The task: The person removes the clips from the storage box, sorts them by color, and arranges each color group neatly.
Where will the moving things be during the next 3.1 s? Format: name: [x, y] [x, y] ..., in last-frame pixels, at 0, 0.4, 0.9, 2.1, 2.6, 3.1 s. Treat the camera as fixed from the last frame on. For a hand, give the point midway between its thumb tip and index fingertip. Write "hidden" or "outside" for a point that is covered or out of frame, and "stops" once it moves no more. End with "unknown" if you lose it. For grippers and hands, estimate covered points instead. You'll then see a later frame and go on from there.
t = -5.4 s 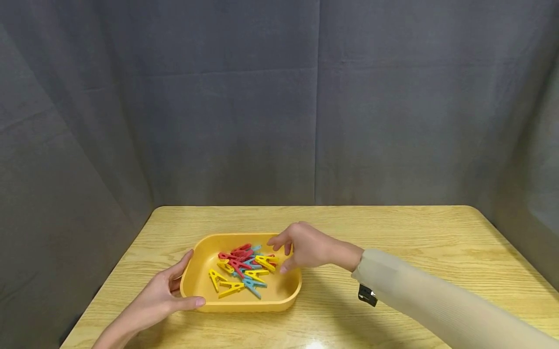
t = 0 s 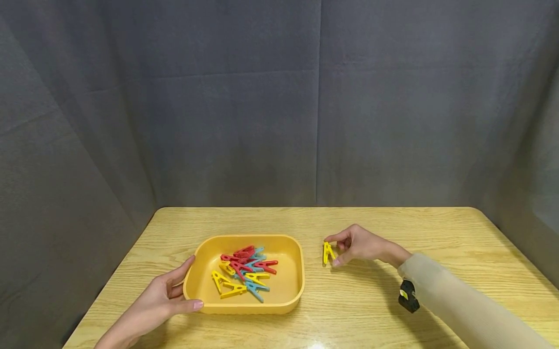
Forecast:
right hand: [328, 248] [327, 250] [327, 250] [324, 248] [324, 243] [301, 239]

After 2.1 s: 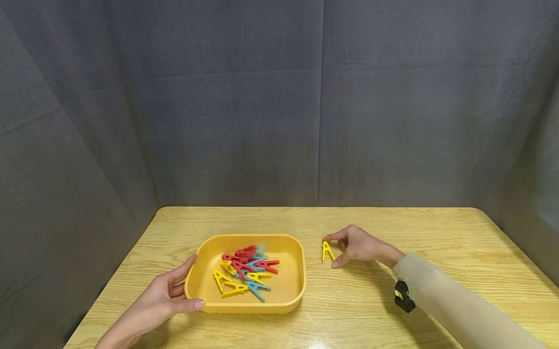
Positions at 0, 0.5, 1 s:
right hand: [326, 248] [325, 243] [303, 238]

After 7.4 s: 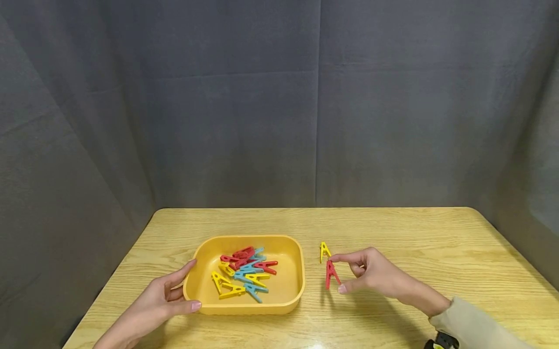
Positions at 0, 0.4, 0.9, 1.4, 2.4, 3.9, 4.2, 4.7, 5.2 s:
red plastic clip: [332, 273] [335, 283] [336, 289] [331, 281] stops
right hand: [332, 268] [336, 277] [336, 280] [330, 274] [330, 275] [330, 274] [330, 273] [321, 259] [286, 258]

